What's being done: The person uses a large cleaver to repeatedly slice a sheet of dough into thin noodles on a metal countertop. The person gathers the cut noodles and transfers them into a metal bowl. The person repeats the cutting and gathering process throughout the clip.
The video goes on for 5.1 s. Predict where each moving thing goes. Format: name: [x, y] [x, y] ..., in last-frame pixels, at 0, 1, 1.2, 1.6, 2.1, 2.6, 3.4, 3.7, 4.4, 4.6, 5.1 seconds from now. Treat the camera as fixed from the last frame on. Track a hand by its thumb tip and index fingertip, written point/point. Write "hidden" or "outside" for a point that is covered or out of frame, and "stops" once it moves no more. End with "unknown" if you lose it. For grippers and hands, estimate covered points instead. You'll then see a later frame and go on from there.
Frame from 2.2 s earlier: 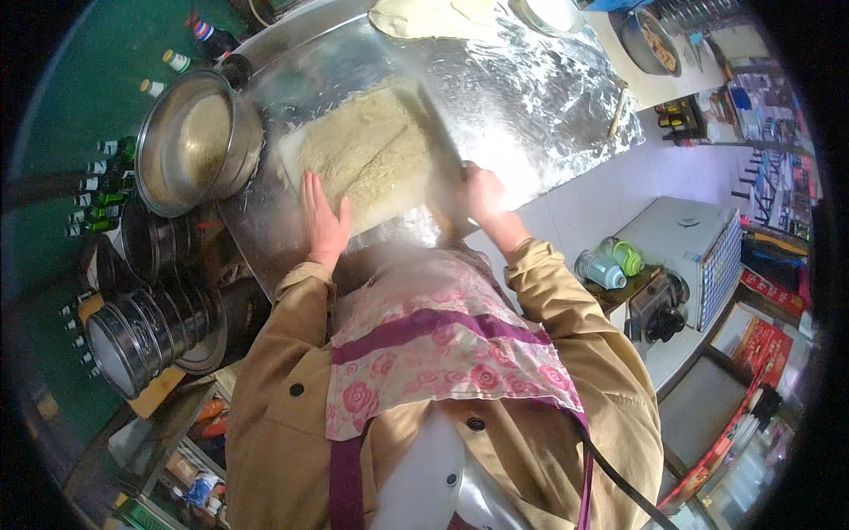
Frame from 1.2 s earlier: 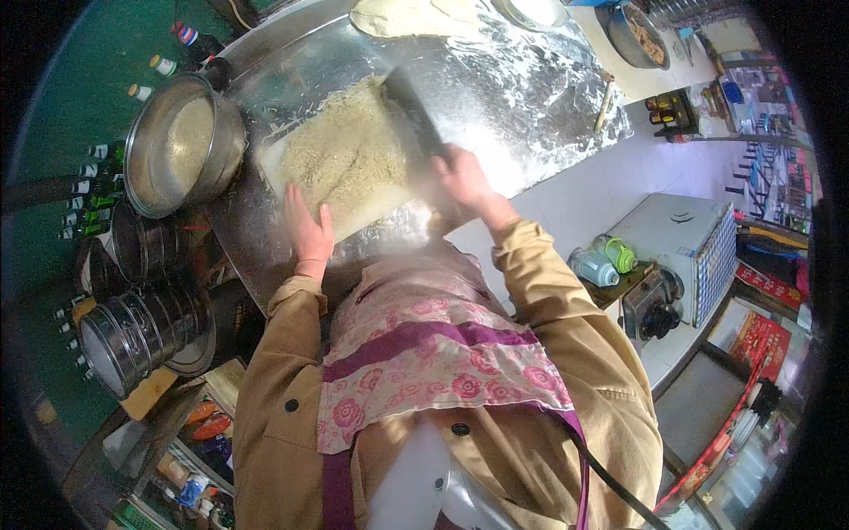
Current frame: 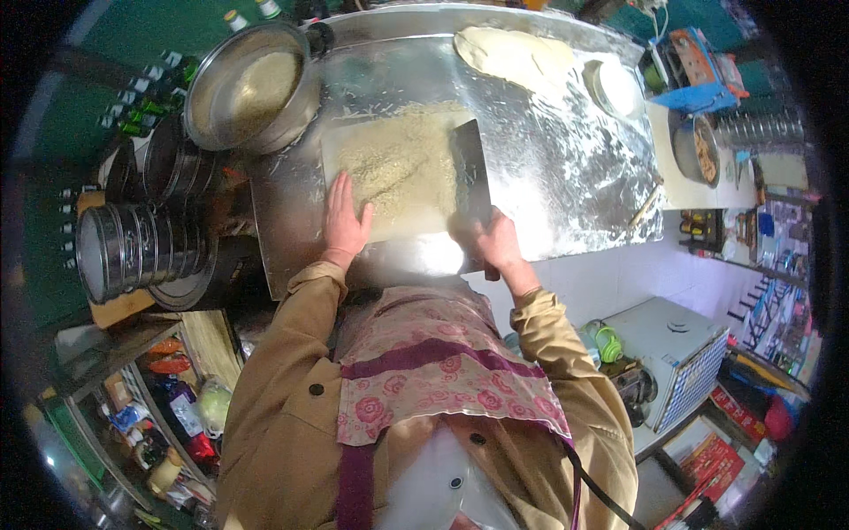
large cleaver: [471, 172] [437, 124] [389, 141] [439, 131] [444, 146] [432, 146] [419, 149] [407, 145] [384, 151] stops
right hand: [479, 222]/[486, 215] [462, 141]/[466, 137] [435, 153]/[432, 142] [471, 180]/[478, 174] [454, 199]/[465, 198] [442, 201]/[454, 196] [436, 195]/[445, 191] [429, 189]/[440, 183] [411, 207]/[418, 195] [407, 219]/[411, 202] [410, 219]/[415, 200]

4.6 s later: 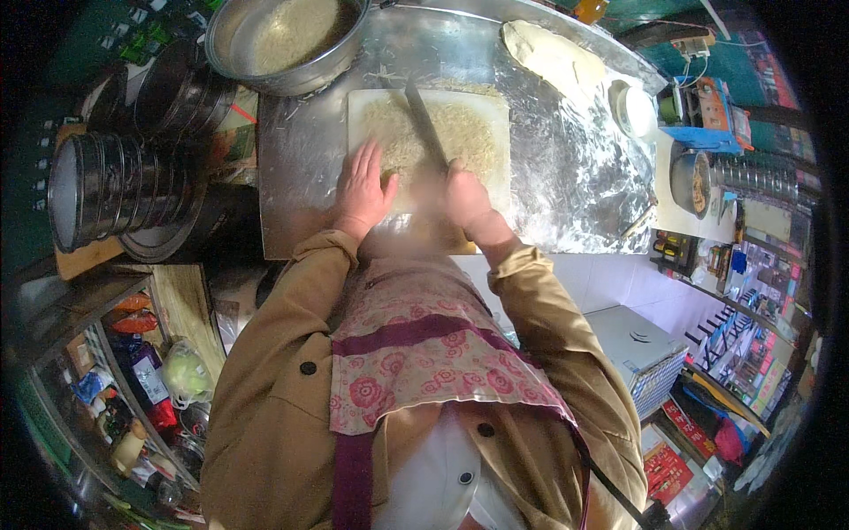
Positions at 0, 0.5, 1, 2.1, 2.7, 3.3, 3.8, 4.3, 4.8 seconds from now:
large cleaver: [426, 126] [418, 125] [446, 134] [494, 132] [474, 130] [455, 131] [449, 134] [428, 135] [414, 140]
right hand: [438, 192]/[443, 177] [434, 193]/[441, 175] [460, 202]/[466, 184] [509, 178]/[515, 176] [480, 183]/[491, 174] [470, 186]/[480, 175] [463, 199]/[466, 182] [453, 195]/[456, 182] [436, 194]/[441, 180]

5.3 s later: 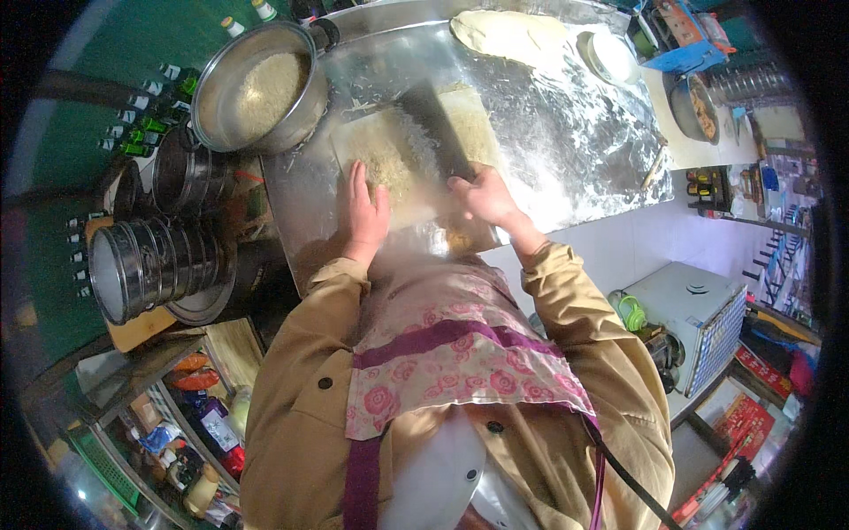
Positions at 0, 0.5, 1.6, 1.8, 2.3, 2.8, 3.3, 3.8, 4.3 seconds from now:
large cleaver: [435, 130] [446, 167] [482, 181] [459, 181] [440, 218] [452, 203] [333, 103] [291, 94] [494, 119]
pile of cut noodles: [398, 159] [379, 152] [424, 143] [422, 144] [425, 150] [427, 146] [282, 58] [271, 70] [267, 92]
left hand: [385, 187]/[363, 161] [398, 157]/[438, 158] [421, 197]/[375, 162] [441, 197]/[389, 161] [436, 196]/[388, 164] [452, 181]/[400, 139] [332, 80]/[253, 66] [275, 70]/[242, 67] [377, 137]/[375, 122]
right hand: [447, 184]/[451, 181] [467, 210]/[473, 216] [466, 218]/[467, 237] [442, 226]/[447, 244] [423, 235]/[433, 222] [432, 217]/[435, 217] [322, 131]/[327, 126] [318, 132]/[318, 130] [505, 167]/[511, 165]

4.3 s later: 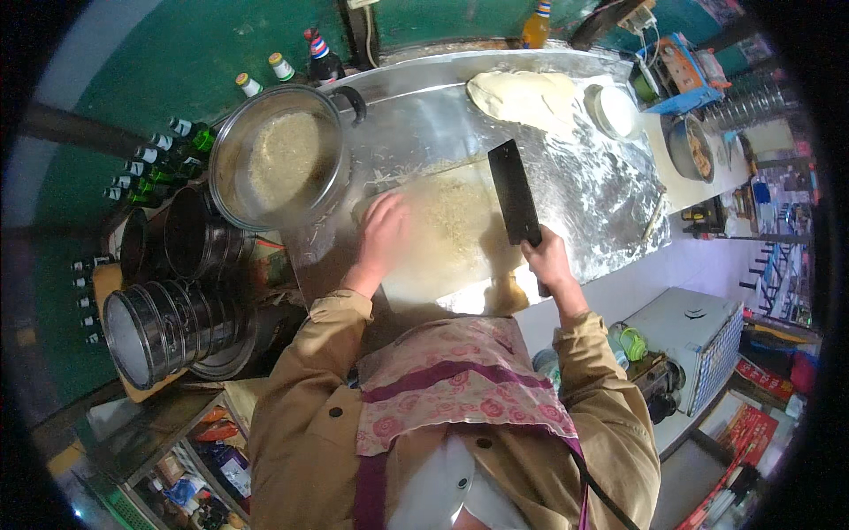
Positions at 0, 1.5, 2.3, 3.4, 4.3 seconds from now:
large cleaver: [513, 193] [445, 238] [412, 207] [475, 211] [363, 185]
pile of cut noodles: [454, 215] [425, 217] [368, 153] [289, 150] hidden
left hand: [404, 216]/[403, 200] [453, 244]/[418, 211] [414, 184]/[333, 147] [416, 204]/[397, 178] [294, 118]/[293, 110]
right hand: [524, 241]/[528, 238] [439, 283]/[438, 276] [410, 241]/[405, 234] [477, 254]/[481, 258] [400, 249]/[395, 233]

